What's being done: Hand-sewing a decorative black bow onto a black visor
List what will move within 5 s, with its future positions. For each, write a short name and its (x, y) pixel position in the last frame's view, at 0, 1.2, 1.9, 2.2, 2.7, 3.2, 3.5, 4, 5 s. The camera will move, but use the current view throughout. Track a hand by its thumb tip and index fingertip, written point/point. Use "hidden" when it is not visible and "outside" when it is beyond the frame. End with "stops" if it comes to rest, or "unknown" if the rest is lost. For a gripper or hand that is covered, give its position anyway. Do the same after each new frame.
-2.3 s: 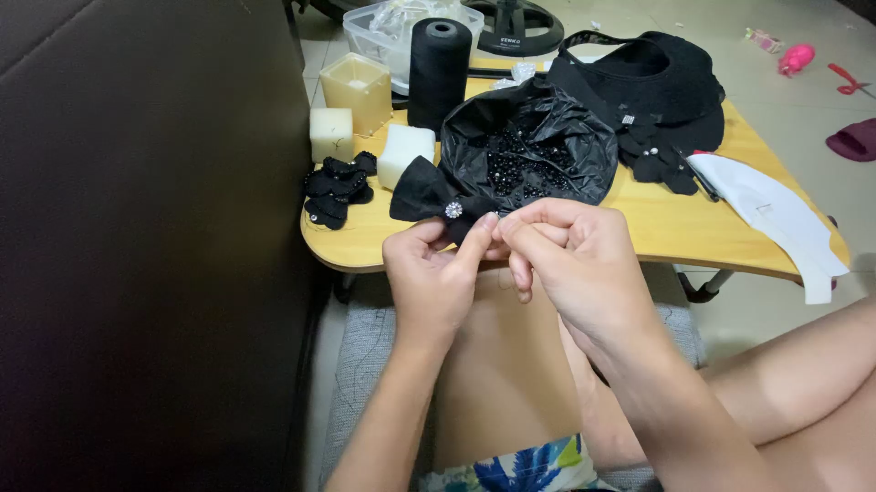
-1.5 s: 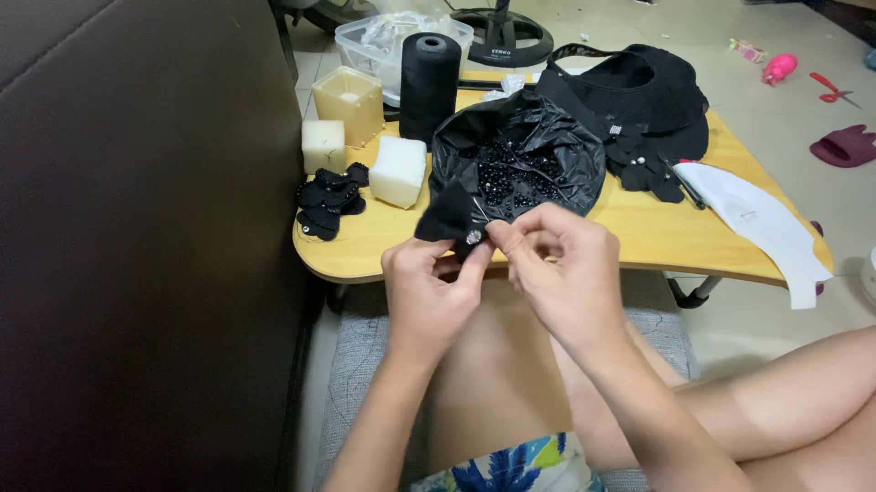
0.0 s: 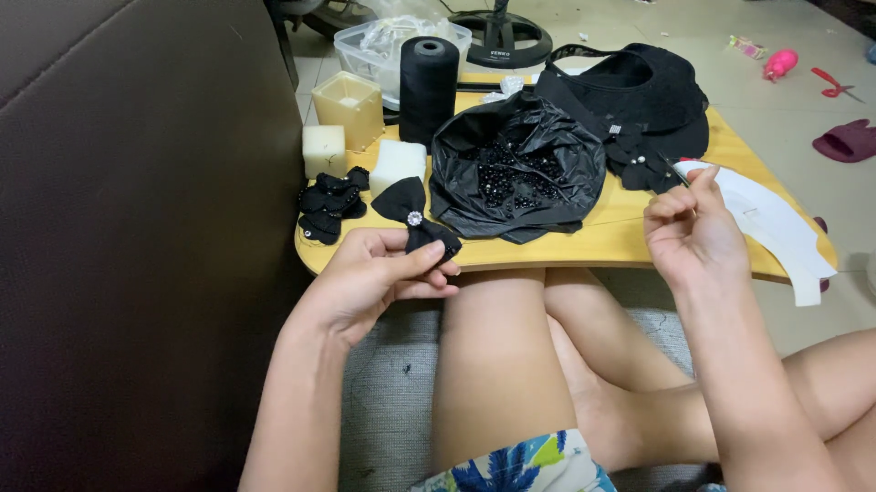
black fabric bow with rhinestone center: (415, 220) (471, 219) (504, 250) (508, 251) (499, 252) (490, 249) (487, 249) (487, 251) (494, 252)
left hand: (437, 247)/(445, 255) (509, 247)/(497, 249) (517, 247)/(518, 240) (524, 245)/(523, 239) (515, 238)/(513, 231) (507, 237)/(510, 229) (506, 238)/(510, 230) (508, 240)/(511, 232) (521, 248)/(525, 239)
right hand: (718, 166)/(701, 174) (520, 218)/(520, 226) (536, 220)/(536, 229) (536, 216)/(538, 224) (532, 222)/(533, 231) (544, 216)/(536, 220) (531, 229)/(531, 241) (529, 233)/(529, 244) (531, 235)/(531, 249)

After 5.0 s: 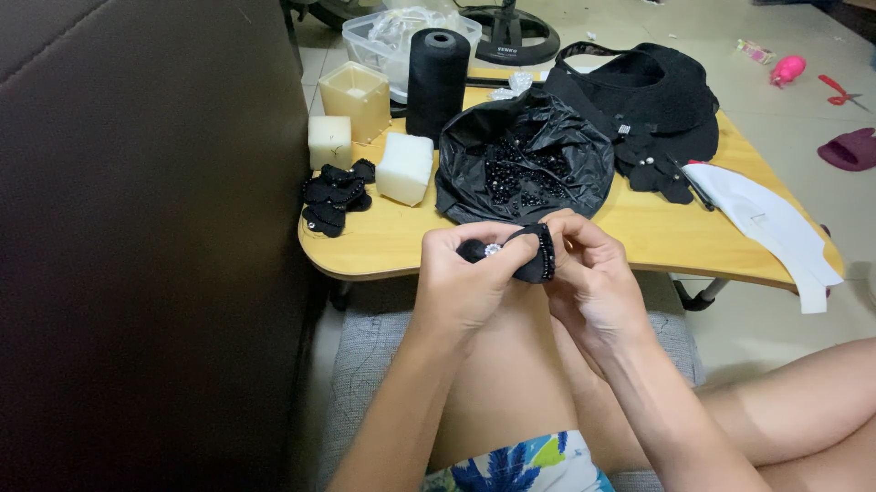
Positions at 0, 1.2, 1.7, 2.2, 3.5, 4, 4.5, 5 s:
black fabric bow with rhinestone center: (504, 251) (484, 244) (489, 241) (434, 232) (462, 241) (465, 243) (463, 242) (476, 259)
left hand: (531, 248)/(535, 239) (516, 232)/(510, 224) (511, 232)/(513, 226) (440, 228)/(427, 233) (482, 234)/(482, 225) (486, 235)/(487, 226) (481, 232)/(483, 221) (497, 256)/(482, 244)
right hand: (542, 235)/(541, 250) (518, 231)/(518, 211) (528, 235)/(526, 222) (713, 158)/(717, 152) (529, 250)/(514, 247) (531, 249)/(515, 245) (522, 243)/(509, 242) (514, 247)/(499, 252)

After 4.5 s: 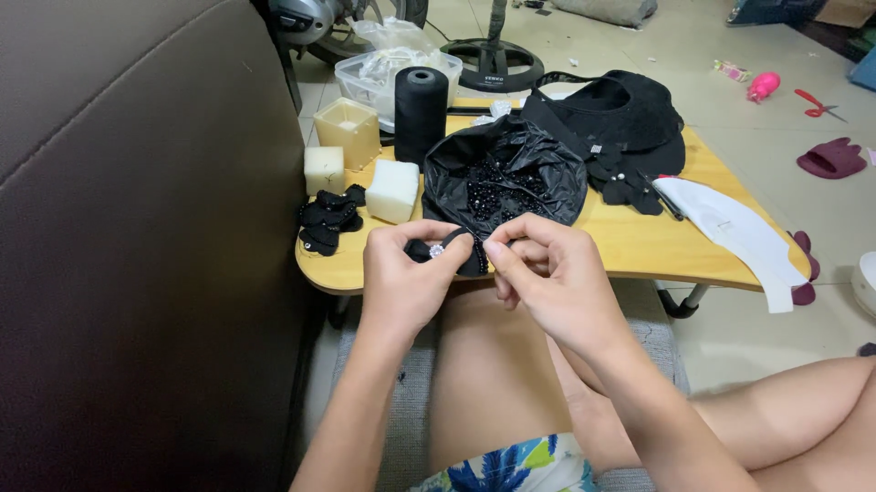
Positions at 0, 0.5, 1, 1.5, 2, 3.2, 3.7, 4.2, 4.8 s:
black fabric bow with rhinestone center: (443, 251) (455, 266) (451, 226) (468, 243) (441, 246) (445, 247) (448, 245) (452, 246) (456, 245)
sewing needle with thread: (480, 242) (481, 236) (482, 230) (492, 242) hidden (488, 252) (490, 253) (494, 253) (499, 249)
left hand: (459, 242)/(461, 232) (474, 263)/(461, 253) (477, 237)/(462, 236) (486, 265)/(477, 263) (458, 262)/(461, 275) (462, 269)/(449, 281) (480, 279)/(465, 275) (486, 282)/(472, 278) (449, 221)/(466, 259)
right hand: (494, 249)/(483, 250) (488, 254)/(476, 259) (500, 231)/(496, 234) (502, 235)/(504, 231) (702, 193)/(690, 194) (489, 257)/(487, 276) (491, 256)/(497, 275) (495, 253)/(503, 272) (507, 249)/(508, 265)

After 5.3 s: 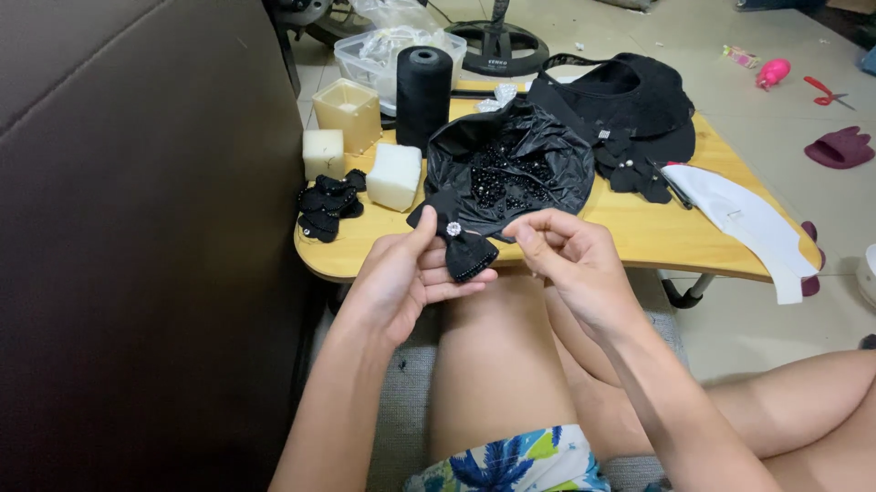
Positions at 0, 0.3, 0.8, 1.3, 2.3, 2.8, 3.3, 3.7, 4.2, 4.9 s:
black fabric bow with rhinestone center: (454, 232) (426, 234) (379, 219) (368, 212) (381, 174) (394, 186) (385, 202) (378, 216) stops
sewing needle with thread: (509, 236) hidden hidden hidden hidden (599, 163) (564, 169) (538, 173) (529, 176) (517, 176)
left hand: (425, 205)/(461, 247) (408, 214)/(437, 242) (360, 208)/(386, 223) (349, 198)/(375, 215) (366, 156)/(380, 178) (384, 172)/(355, 178) (392, 158)/(397, 156) (488, 193)/(501, 179) (493, 204)/(507, 196) (483, 197)/(493, 196)
right hand: (517, 229)/(505, 231) (564, 229)/(562, 235) (638, 231)/(638, 234) (698, 206)/(691, 210) (648, 136)/(633, 162) (609, 142)/(601, 157) (569, 160)/(557, 167) (540, 177)/(530, 184) (533, 180)/(525, 192) (528, 176)/(522, 184)

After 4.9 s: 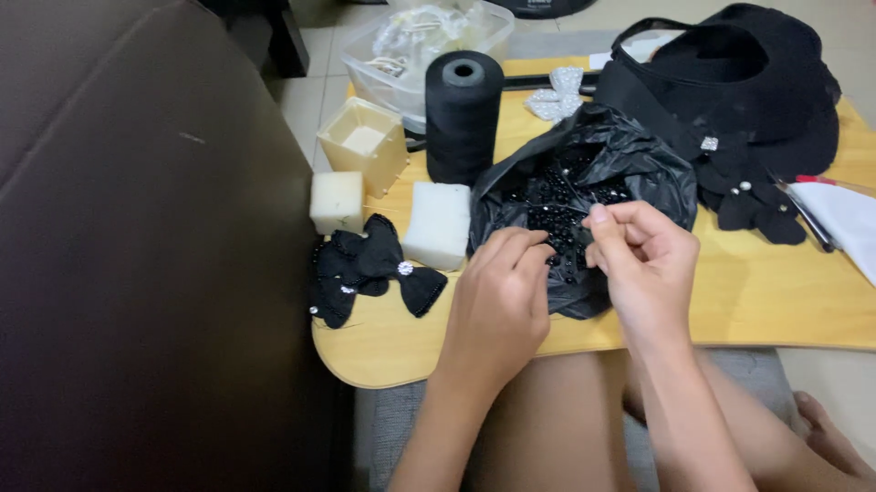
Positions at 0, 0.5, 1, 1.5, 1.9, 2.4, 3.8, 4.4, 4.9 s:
sewing needle with thread: (580, 209) (579, 206) (613, 225) (579, 255) (575, 255) (574, 257) (562, 250) (577, 253) (575, 254)
left hand: (541, 262)/(553, 255) (541, 253)/(554, 241) (519, 263)/(539, 247) stops
right hand: (596, 210)/(587, 220) (588, 216)/(575, 212) (626, 230)/(626, 225) (603, 274)/(589, 263) (600, 273)/(591, 263) (598, 277)/(588, 267) (591, 266)/(571, 259) (596, 269)/(586, 264) (595, 269)/(584, 261)

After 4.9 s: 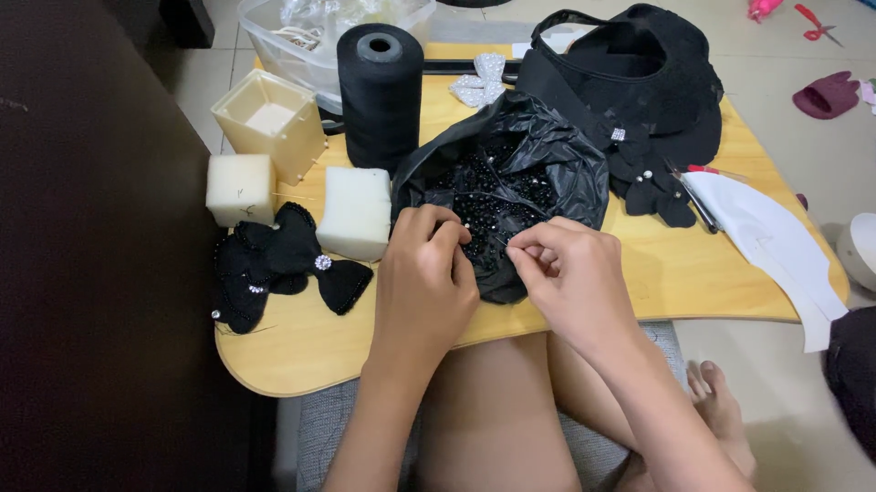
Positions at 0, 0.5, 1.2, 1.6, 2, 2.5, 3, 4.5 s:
sewing needle with thread: (502, 243) (496, 242) (520, 224) (522, 225) (528, 226) (529, 232) (536, 226) (513, 249)
left hand: (448, 250)/(465, 252) (447, 248)/(465, 251) (446, 253)/(466, 253) (446, 253)/(466, 253) (446, 253)/(466, 252) (446, 251)/(466, 252) (470, 252)/(470, 250) (502, 269)/(471, 220)
right hand: (521, 258)/(510, 250) (519, 255)/(500, 250) (535, 240)/(530, 233) (536, 243)/(532, 237) (543, 243)/(539, 236) (548, 249)/(542, 242) (553, 248)/(548, 233) (536, 259)/(526, 253)

